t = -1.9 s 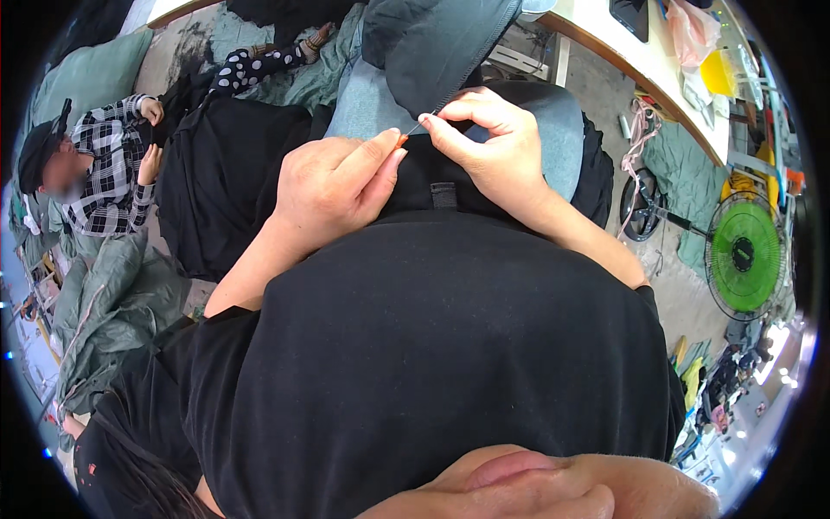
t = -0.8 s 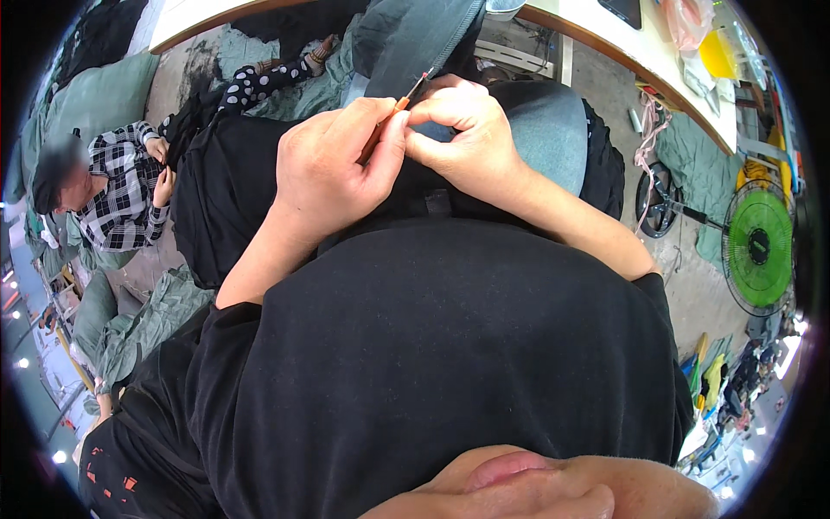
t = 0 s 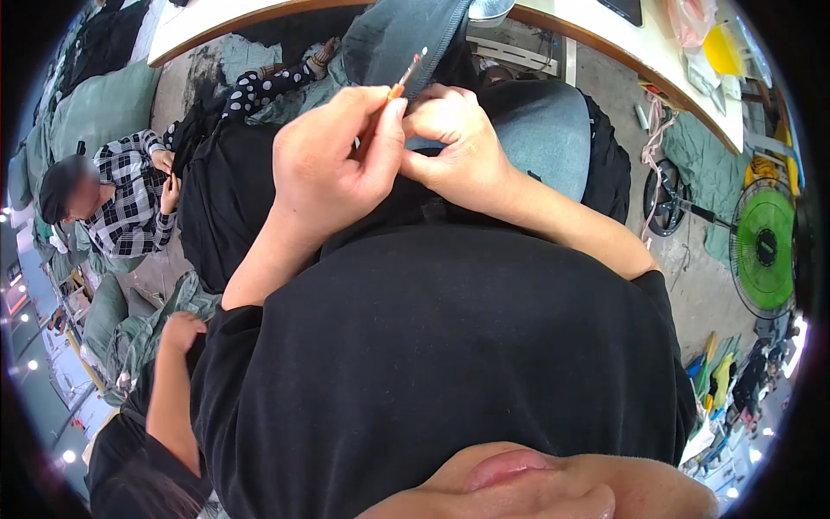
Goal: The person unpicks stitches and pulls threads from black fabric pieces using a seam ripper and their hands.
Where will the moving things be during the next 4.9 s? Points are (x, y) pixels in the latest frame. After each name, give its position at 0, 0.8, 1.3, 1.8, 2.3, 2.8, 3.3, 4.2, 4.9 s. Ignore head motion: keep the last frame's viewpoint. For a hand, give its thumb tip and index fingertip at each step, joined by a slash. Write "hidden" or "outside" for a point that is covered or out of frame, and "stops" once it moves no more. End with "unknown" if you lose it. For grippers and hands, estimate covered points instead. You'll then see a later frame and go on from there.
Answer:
orange seam ripper: (394, 93) (391, 123) (393, 123) (395, 116) (412, 97) (444, 58) (409, 120) (417, 107) (425, 82)
black fabric piece: (399, 44) (398, 50) (397, 51) (404, 32) (395, 30) (427, 22) (410, 31) (406, 47) (403, 34)
left hand: (394, 111)/(394, 99) (390, 138)/(387, 133) (391, 136)/(393, 129) (394, 140)/(390, 136) (407, 119)/(386, 128) (442, 101)/(429, 89) (402, 139)/(403, 125) (416, 123)/(417, 109) (431, 102)/(419, 100)
right hand: (389, 154)/(396, 149) (422, 89)/(413, 87) (419, 97)/(413, 91) (420, 93)/(420, 84) (447, 84)/(442, 74) (471, 89)/(467, 76) (428, 98)/(428, 93) stops

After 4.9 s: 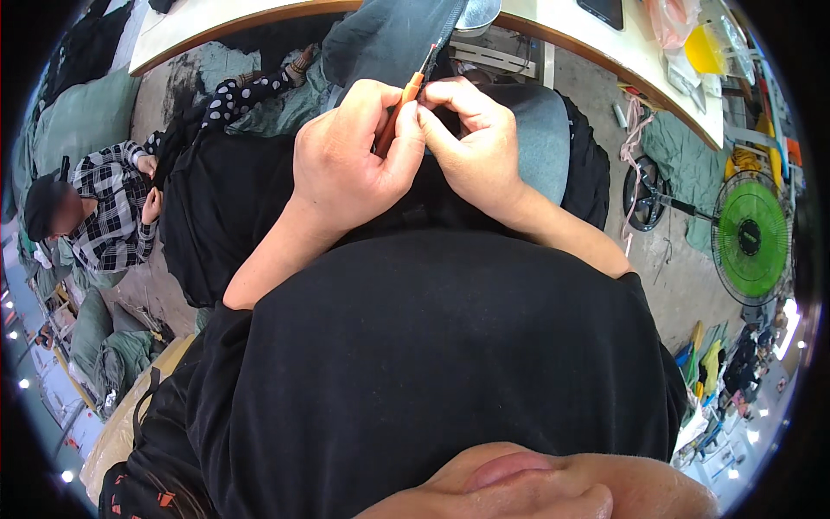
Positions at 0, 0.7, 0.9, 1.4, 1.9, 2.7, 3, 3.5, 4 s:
orange seam ripper: (409, 93) (420, 71) (423, 59) (424, 37) (417, 59) (434, 36) (428, 47) (435, 39) (437, 42)
black fabric piece: (386, 44) (393, 25) (398, 17) (408, 5) (401, 19) (407, 3) stops
left hand: (415, 114)/(403, 112) (424, 93)/(409, 92) (426, 83)/(409, 85) (422, 65)/(407, 67) (415, 86)/(402, 85) (429, 57)/(422, 56) (425, 68)/(418, 67) (432, 60)/(424, 62) (433, 65)/(423, 63)

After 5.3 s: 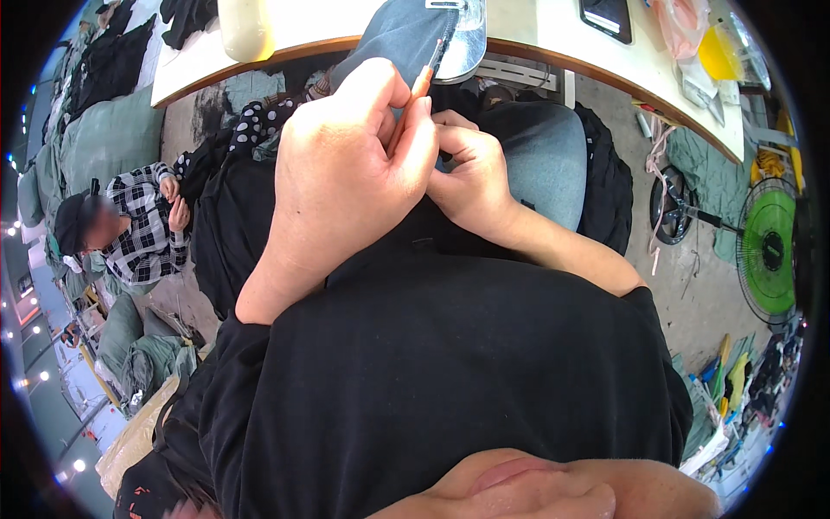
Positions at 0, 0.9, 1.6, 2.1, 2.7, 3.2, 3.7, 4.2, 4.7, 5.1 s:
orange seam ripper: (420, 86) (423, 81) (427, 69) (429, 70) (435, 62) (436, 64) (435, 54) (420, 43) (447, 124) (414, 155)
black fabric piece: (399, 39) (397, 38) (398, 34) (397, 35) (394, 31) (395, 33) (394, 23) (399, 115) (425, 64) (450, 204)
left hand: (415, 105)/(401, 116) (425, 97)/(410, 112) (425, 90)/(408, 102) (427, 90)/(408, 105) (438, 82)/(415, 95) (438, 89)/(418, 101) (435, 76)/(413, 89) (424, 64)/(389, 64) (441, 130)/(457, 106) (447, 177)/(456, 154)
right hand: (399, 160)/(403, 147) (399, 163)/(404, 152) (400, 163)/(400, 149) (400, 166)/(402, 149) (398, 172)/(400, 152) (402, 173)/(403, 151) (398, 173)/(401, 158) (399, 166)/(406, 159) (500, 126)/(495, 118) (480, 170)/(477, 156)

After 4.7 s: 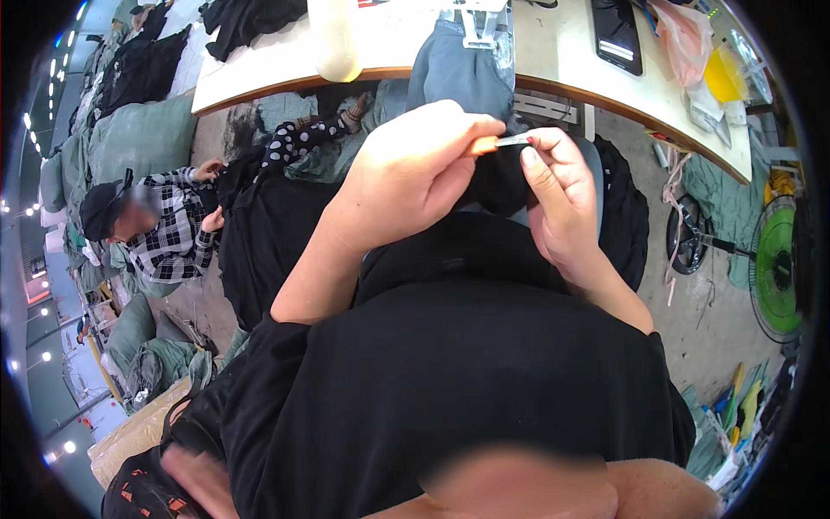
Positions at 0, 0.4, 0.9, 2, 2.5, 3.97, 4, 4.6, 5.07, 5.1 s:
orange seam ripper: (484, 145) (454, 171) (372, 141) (352, 125) hidden hidden hidden hidden hidden hidden
black fabric piece: (464, 93) (484, 216) (440, 194) (451, 174) (465, 132) (458, 134) (458, 129) (440, 109) (440, 101) (447, 93)
left hand: (479, 151)/(492, 130) (482, 191)/(490, 172) (376, 154)/(399, 145) (374, 143)/(380, 134) (427, 34)/(428, 25) (400, 35)/(397, 35) (405, 27)/(403, 28) outside outside (426, 9)/(416, 6)
right hand: (527, 150)/(523, 143) (510, 187)/(508, 174) (476, 196)/(481, 185) (513, 167)/(528, 146) (527, 103)/(521, 103) (512, 111)/(524, 123) (512, 103)/(524, 116) (500, 95)/(516, 118) (470, 131)/(500, 144) (468, 136)/(498, 149)

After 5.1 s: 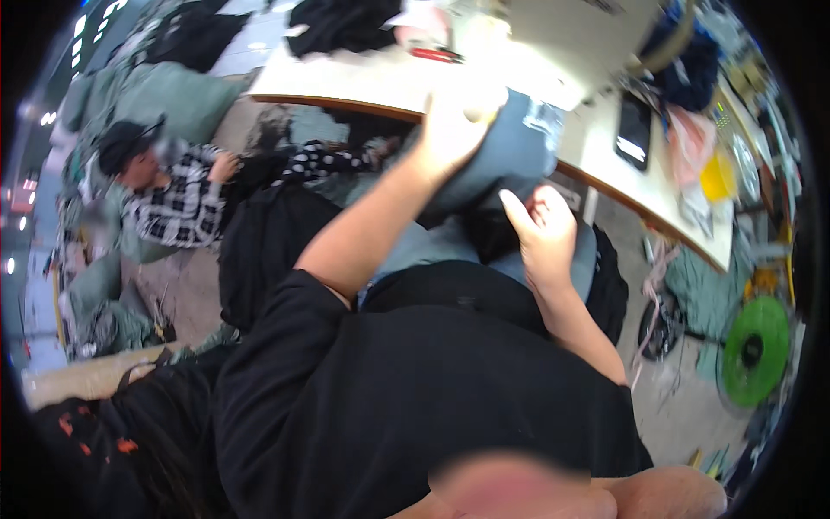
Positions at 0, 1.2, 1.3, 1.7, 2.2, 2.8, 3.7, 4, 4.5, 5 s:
orange seam ripper: hidden (469, 202) (473, 206) (479, 203) (444, 217) (447, 226) (411, 258) (402, 268) (417, 282) (415, 289)
black fabric piece: (499, 158) (497, 168) (500, 171) (483, 181) (464, 173) (455, 176) (457, 191) (456, 211) (448, 221) (446, 223)
left hand: (504, 87)/(497, 82) (489, 213)/(483, 225) (491, 215)/(486, 226) (495, 217)/(489, 233) (433, 230)/(434, 224) (460, 242)/(439, 242) (405, 270)/(407, 266) (401, 281)/(401, 269) (410, 295)/(412, 288) (412, 304)/(411, 294)
right hand: (505, 196)/(525, 212) (490, 254)/(498, 246) (491, 256)/(500, 246) (476, 285)/(483, 284) (435, 271)/(443, 269) (464, 256)/(466, 244) (424, 281)/(433, 276) (435, 287)/(442, 282) (432, 281)/(431, 276) (435, 283)/(436, 277)

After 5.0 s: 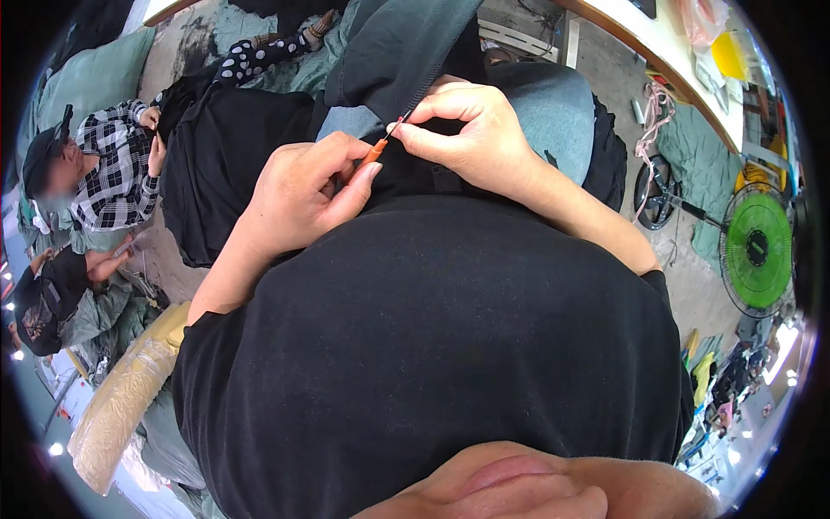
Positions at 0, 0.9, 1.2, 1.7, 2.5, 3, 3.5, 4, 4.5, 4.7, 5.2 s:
orange seam ripper: (375, 152) (390, 113) (393, 111) (376, 140) (383, 129) (395, 110) (408, 74) (403, 62) (405, 61) (432, 66) (424, 80)
black fabric piece: (402, 54) (404, 48) (408, 47) (403, 49) (403, 38) (405, 36) (419, 25) (420, 17) (405, 9) outside outside
left hand: (374, 173)/(369, 161) (387, 132)/(386, 122) (392, 129)/(393, 118) (371, 159)/(367, 151) (381, 150)/(379, 140) (393, 127)/(390, 120) (408, 93)/(401, 90) (399, 86)/(399, 70) (400, 84)/(406, 63) (429, 88)/(435, 70) (417, 108)/(417, 91)
right hand: (401, 138)/(402, 131) (402, 137)/(406, 134) (401, 140)/(408, 135) (399, 136)/(403, 132) (403, 134)/(406, 128) (402, 139)/(405, 133) (398, 145)/(405, 140) (403, 121)/(420, 110) (421, 57)/(430, 49) (443, 47)/(451, 47) (442, 72)/(442, 68)

